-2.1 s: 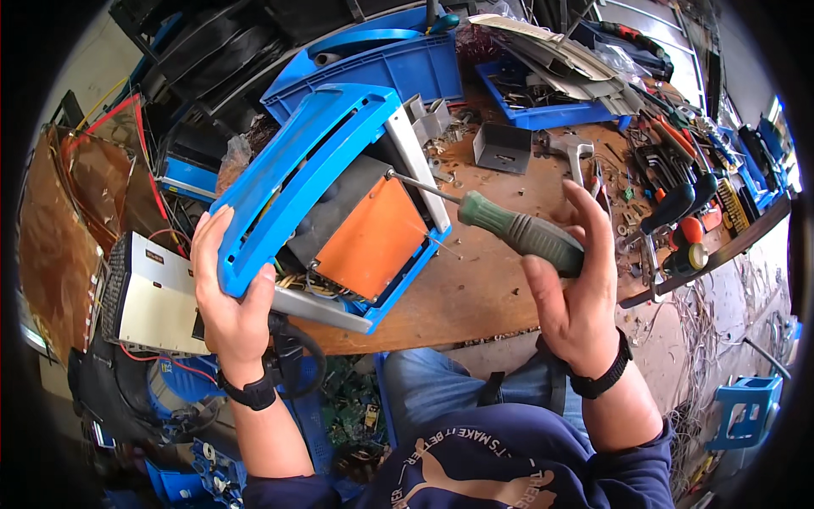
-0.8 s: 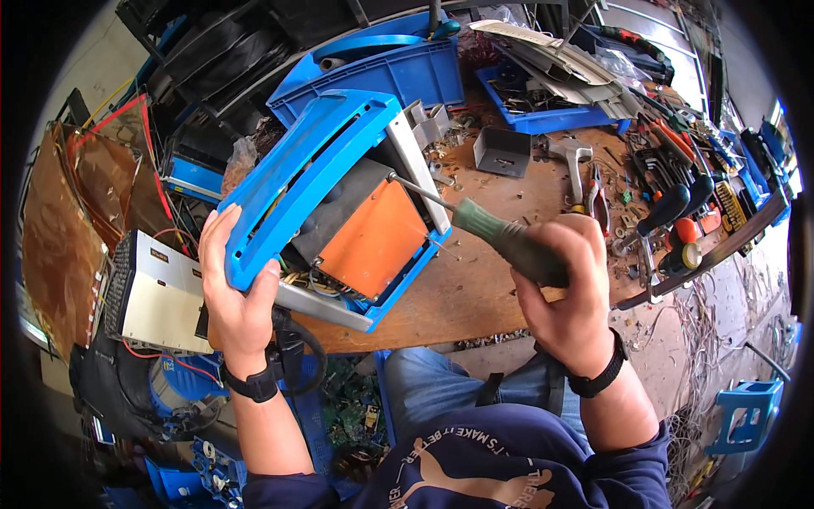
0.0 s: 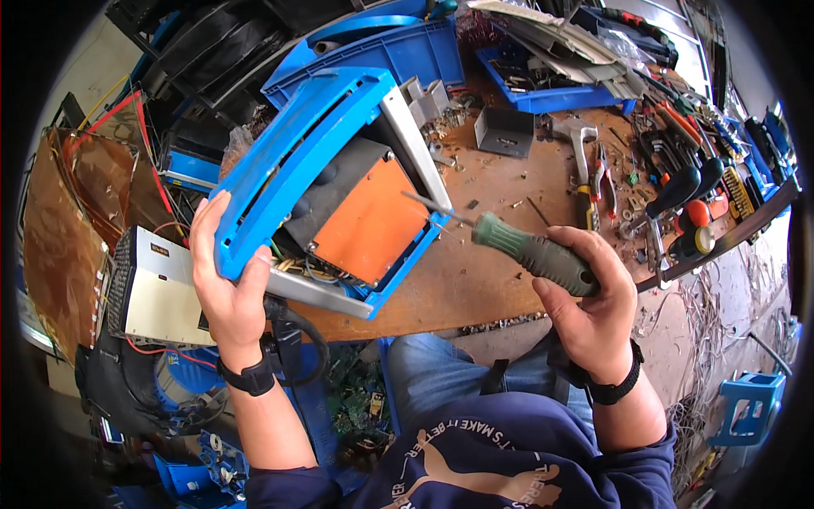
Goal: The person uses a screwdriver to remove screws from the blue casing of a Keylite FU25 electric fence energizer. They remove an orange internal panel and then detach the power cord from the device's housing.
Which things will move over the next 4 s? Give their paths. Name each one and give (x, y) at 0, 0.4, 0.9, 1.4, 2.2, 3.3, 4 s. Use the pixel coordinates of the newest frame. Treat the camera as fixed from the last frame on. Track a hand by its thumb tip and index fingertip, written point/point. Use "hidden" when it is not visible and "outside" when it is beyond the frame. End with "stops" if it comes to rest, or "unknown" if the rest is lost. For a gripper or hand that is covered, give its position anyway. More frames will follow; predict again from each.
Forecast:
green-handled screwdriver: (511, 241) (459, 302) (449, 299) (451, 302) (443, 313) (448, 322) (448, 313)
left hand: (259, 250)/(224, 197) (257, 239)/(223, 192) (249, 204)/(228, 170) (251, 205)/(228, 172) (254, 205)/(229, 172) (266, 232)/(231, 186) (260, 236)/(227, 188)
right hand: (543, 281)/(556, 238) (482, 319)/(486, 300) (474, 322)/(482, 294) (477, 327)/(483, 297) (470, 346)/(472, 313) (476, 316)/(460, 343) (466, 325)/(469, 297)

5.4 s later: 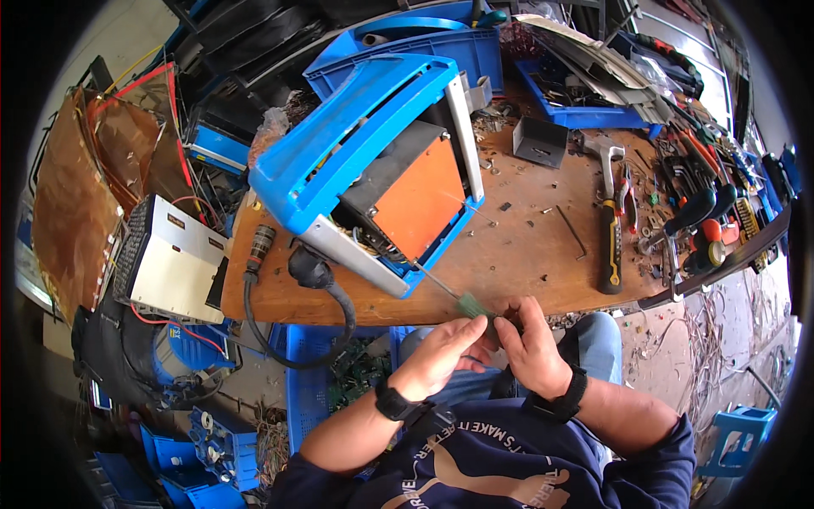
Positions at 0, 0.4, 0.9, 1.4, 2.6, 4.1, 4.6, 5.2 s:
green-handled screwdriver: (472, 308) (478, 315) (481, 314) (488, 310) (495, 311) (496, 311) (498, 307) (574, 288)
left hand: (479, 320)/(495, 333) (479, 309)/(492, 320) (488, 321)/(493, 335) (486, 331)/(492, 342) (489, 339)/(504, 341) (488, 331)/(506, 326) (486, 315)/(508, 316) (420, 278)/(450, 284)
right hand: (499, 326)/(504, 310) (515, 323)/(501, 347) (497, 362)/(513, 332) (507, 361)/(522, 340) (506, 366)/(524, 345) (510, 348)/(518, 345) (501, 359)/(517, 321) (561, 334)/(574, 298)

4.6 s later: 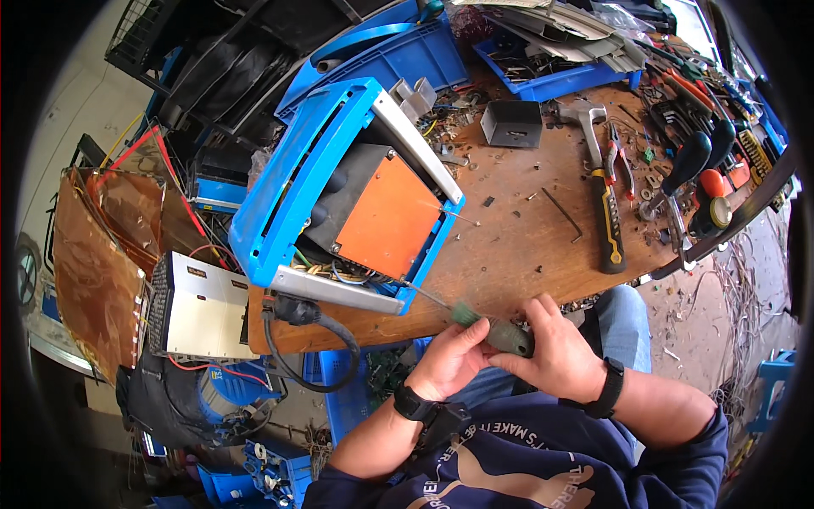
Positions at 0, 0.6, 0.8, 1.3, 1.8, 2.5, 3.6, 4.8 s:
green-handled screwdriver: (471, 319) (536, 295) (526, 226) (495, 211) stops
long thin screw: (454, 215) (454, 215) (454, 215) (452, 216) (475, 231) (497, 187) hidden hidden
long thin screw: (406, 282) (406, 282) (405, 282) (415, 291) (466, 294) (512, 215) hidden hidden
left hand: (480, 320)/(508, 315) (413, 292)/(445, 292) (406, 281)/(429, 277) (432, 290)/(447, 293) (482, 315)/(503, 323) (495, 337)/(490, 314) (269, 206)/(271, 180) (286, 204)/(274, 179)
right hand: (502, 362)/(513, 321) (560, 329)/(568, 288) (553, 247)/(555, 234) (478, 215)/(485, 219) (502, 243)/(511, 246) (509, 216)/(520, 223) (348, 255)/(358, 248) (367, 252)/(375, 251)

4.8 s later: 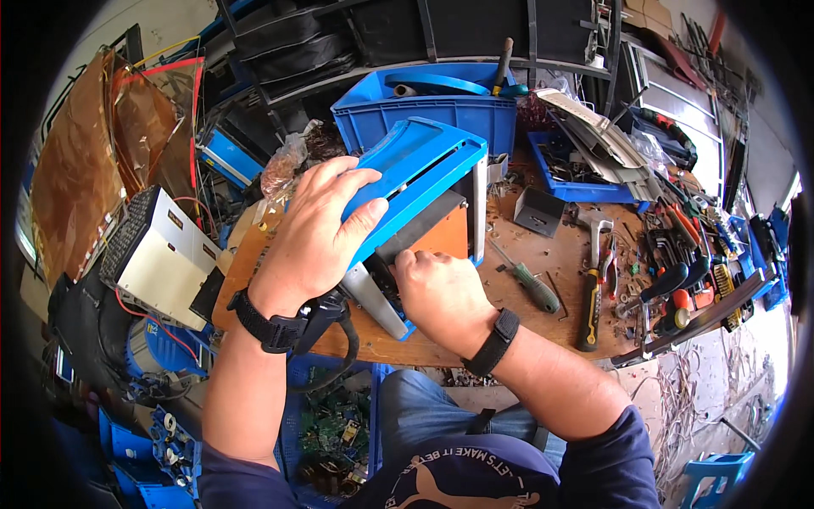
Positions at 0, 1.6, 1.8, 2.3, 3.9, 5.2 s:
green-handled screwdriver: (528, 280) (528, 280) (528, 280) (528, 280) (490, 337) (480, 333)
long thin screw: (463, 205) (484, 215) (540, 275) hidden hidden hidden
left hand: (381, 207)/(369, 177) (378, 205)/(371, 176) (372, 208)/(368, 178) (369, 206)/(361, 176) (460, 312)/(484, 304) (443, 309)/(472, 299)
right hand: (409, 275)/(415, 276) (515, 234)/(519, 232) (565, 245)/(567, 253) (546, 226)/(556, 221) (512, 371)/(514, 342) (494, 375)/(508, 333)

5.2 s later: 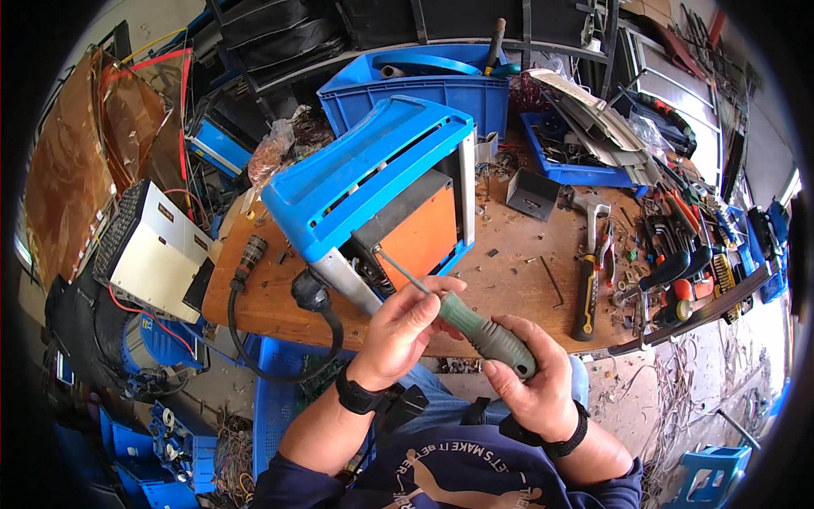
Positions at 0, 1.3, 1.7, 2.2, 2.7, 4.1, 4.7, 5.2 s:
green-handled screwdriver: (468, 323) (462, 333) (461, 332) (457, 326) (485, 317) (613, 299) (581, 306) (507, 269)
long thin screw: (376, 249) (376, 249) (376, 249) (376, 249) (376, 249) (527, 183) hidden hidden
left hand: (428, 298)/(461, 286) (443, 336)/(471, 321) (454, 339)/(479, 318) (456, 341)/(472, 322) (469, 385)/(482, 353) (535, 214)/(548, 232) (400, 300)/(393, 265) (349, 219)/(327, 162)
right hand: (484, 368)/(499, 323) (476, 383)/(496, 336) (473, 383)/(496, 333) (483, 371)/(493, 328) (522, 354)/(528, 317) (638, 343)/(625, 319) (606, 337)/(587, 333) (541, 287)/(529, 279)

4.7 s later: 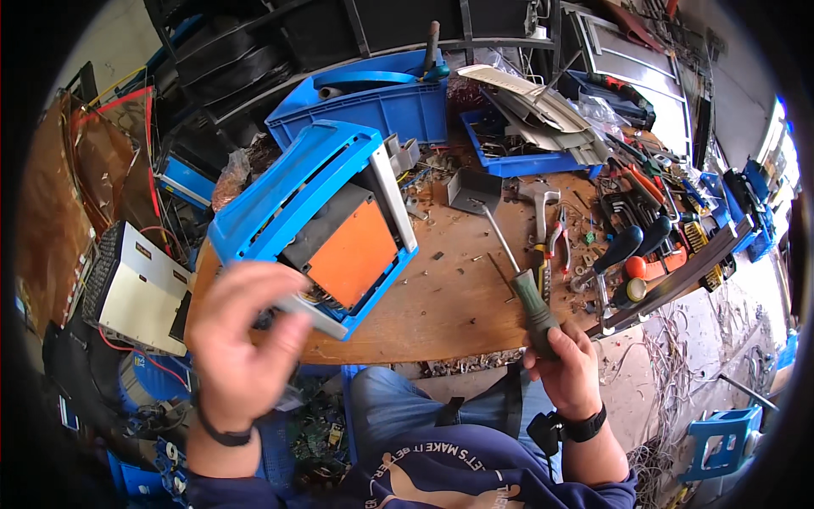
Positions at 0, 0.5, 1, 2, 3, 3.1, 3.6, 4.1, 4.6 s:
green-handled screwdriver: (530, 296) (441, 270) (442, 265) (436, 266) (436, 264) (438, 263) (433, 268) (434, 261) (430, 267)
left hand: (304, 314)/(295, 284) (268, 247)/(249, 197) (280, 268)/(266, 197) (276, 267)/(267, 197) (259, 268)/(271, 197) (259, 269)/(271, 198) (258, 268)/(270, 197) (255, 264)/(269, 194) (250, 261)/(268, 190)
right hand: (556, 326)/(539, 324) (470, 285)/(461, 278) (472, 280)/(464, 269) (461, 290)/(460, 269) (463, 272)/(451, 273) (455, 280)/(454, 268) (473, 266)/(452, 278) (458, 282)/(472, 248) (448, 293)/(473, 257)

